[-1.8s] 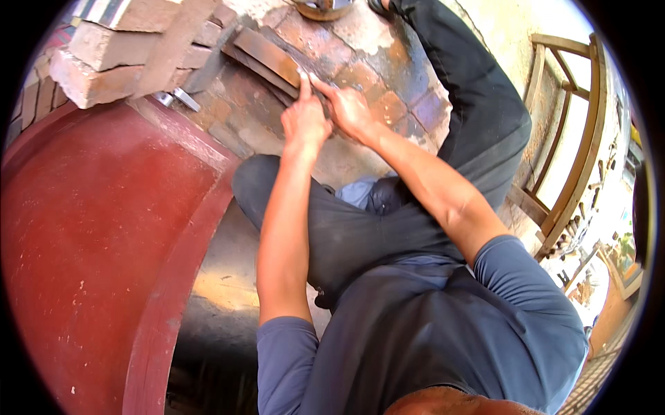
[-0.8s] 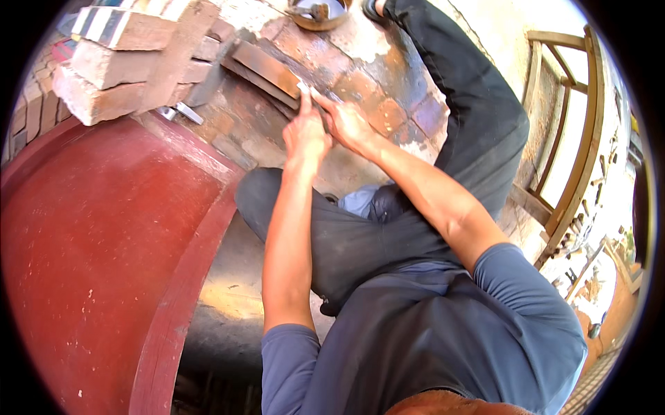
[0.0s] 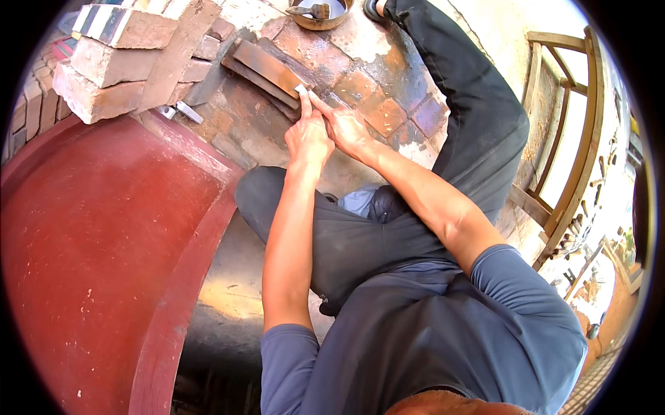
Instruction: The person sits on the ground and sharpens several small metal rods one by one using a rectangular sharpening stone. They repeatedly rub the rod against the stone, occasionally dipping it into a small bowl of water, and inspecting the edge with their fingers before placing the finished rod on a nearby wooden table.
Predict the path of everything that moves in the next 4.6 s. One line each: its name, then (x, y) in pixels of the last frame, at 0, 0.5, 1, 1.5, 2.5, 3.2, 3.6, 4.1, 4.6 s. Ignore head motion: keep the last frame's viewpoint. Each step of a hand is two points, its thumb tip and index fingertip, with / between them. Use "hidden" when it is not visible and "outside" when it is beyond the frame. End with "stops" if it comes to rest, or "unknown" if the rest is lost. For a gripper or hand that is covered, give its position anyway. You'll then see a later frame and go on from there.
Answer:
wide-bladed chisel with reddish wooden handle: (327, 122) (321, 114) (367, 183) (406, 256) (407, 263) (414, 274) (406, 259) (392, 231) (361, 107)
left hand: (320, 134)/(313, 110) (316, 122)/(308, 100) (355, 189)/(337, 167) (380, 245)/(372, 238) (420, 283)/(425, 279) (418, 295)/(424, 285) (416, 279)/(413, 275) (373, 247)/(374, 237) (323, 141)/(299, 125)
right hand: (328, 116)/(308, 88) (324, 109)/(310, 82) (361, 162)/(336, 167) (411, 246)/(384, 260) (400, 260)/(375, 252) (407, 268)/(384, 259) (404, 261)/(382, 252) (386, 238)/(371, 220) (360, 110)/(342, 86)

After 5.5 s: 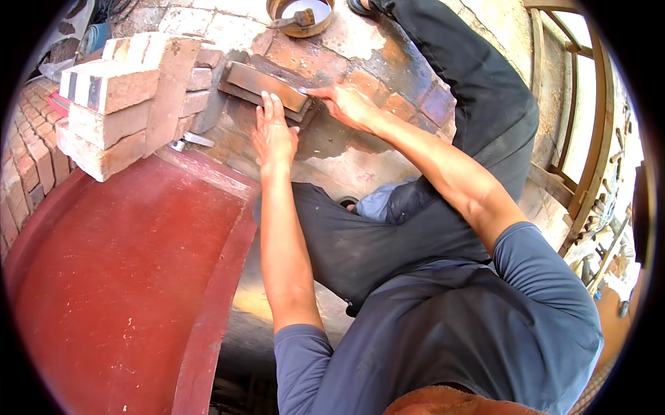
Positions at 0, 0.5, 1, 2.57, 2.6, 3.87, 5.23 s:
wide-bladed chisel with reddish wooden handle: (341, 103) (348, 105) (343, 101) (352, 100) (353, 101) (354, 110) (363, 129)
right hand: (330, 99)/(312, 91) (333, 99)/(315, 92) (330, 100)/(313, 93) (333, 97)/(310, 86) (334, 99)/(311, 88) (339, 103)/(319, 96) (340, 84)/(335, 91)

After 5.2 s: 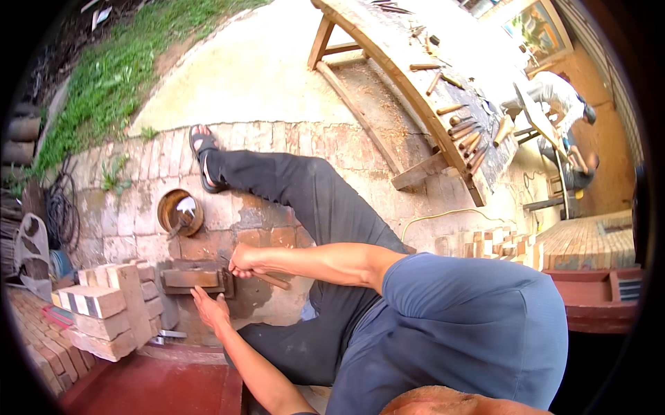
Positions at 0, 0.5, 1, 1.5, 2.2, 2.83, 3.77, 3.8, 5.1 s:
wide-bladed chisel with reddish wooden handle: (260, 276) (431, 169) (488, 164) (473, 167) (476, 162) stops
narrow chisel with brown wooden handle: (435, 81) (435, 81) (435, 81) (435, 81) (435, 81) (429, 81) (316, 279) (318, 278) (364, 283)
left hand: (219, 303)/(194, 293) (223, 312)/(208, 309) (231, 315)/(217, 310) (233, 314)/(219, 309) (236, 313)/(223, 309) (232, 322)/(220, 318) (272, 264)/(268, 254) (273, 263)/(269, 254) (323, 270)/(314, 263)
right hand: (223, 260)/(224, 266) (395, 117)/(388, 126) (485, 145)/(483, 148) (473, 154)/(468, 161) (462, 111)/(460, 120) (414, 76)/(413, 84) (331, 306)/(333, 294) (330, 305)/(332, 292) (338, 299)/(332, 283)

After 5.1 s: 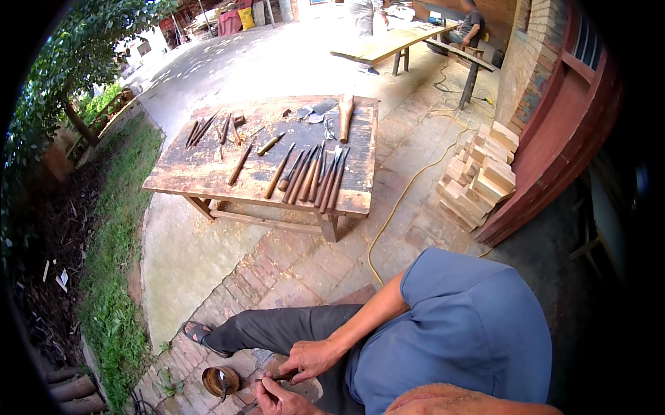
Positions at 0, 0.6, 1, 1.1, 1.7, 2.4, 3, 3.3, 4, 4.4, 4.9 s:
narrow chisel with brown wooden handle: (279, 378) (291, 355) (296, 357) (294, 359) (299, 360) (291, 369) (287, 376) (273, 383) (300, 373) (306, 376) (306, 376)
left hand: (261, 379)/(260, 376) (288, 402)/(280, 409) (291, 401)/(287, 414) (289, 403)/outside (289, 403)/outside (290, 405)/(285, 408) (262, 373)/(260, 371) (251, 383)/(251, 378) (291, 369)/(288, 369) (305, 369)/(297, 371) (321, 371)/(310, 375)
right hand: (294, 385)/(286, 377) (274, 350)/(278, 351) (285, 360)/(289, 359) (283, 363)/(288, 362) (284, 362)/(287, 360) (282, 375)/(282, 376) (293, 379)/(291, 381) (309, 387)/(305, 392) (309, 386)/(305, 389) (301, 386)/(300, 387) (298, 387)/(295, 388)

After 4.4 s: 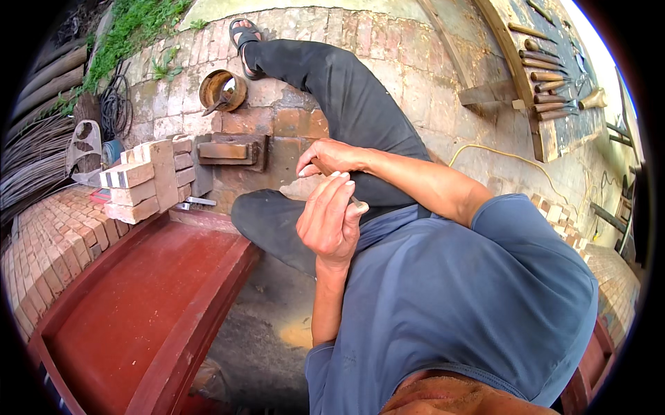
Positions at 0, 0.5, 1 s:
left hand: (367, 195)/(350, 183) (369, 209)/(358, 203) (346, 202)/(338, 207)

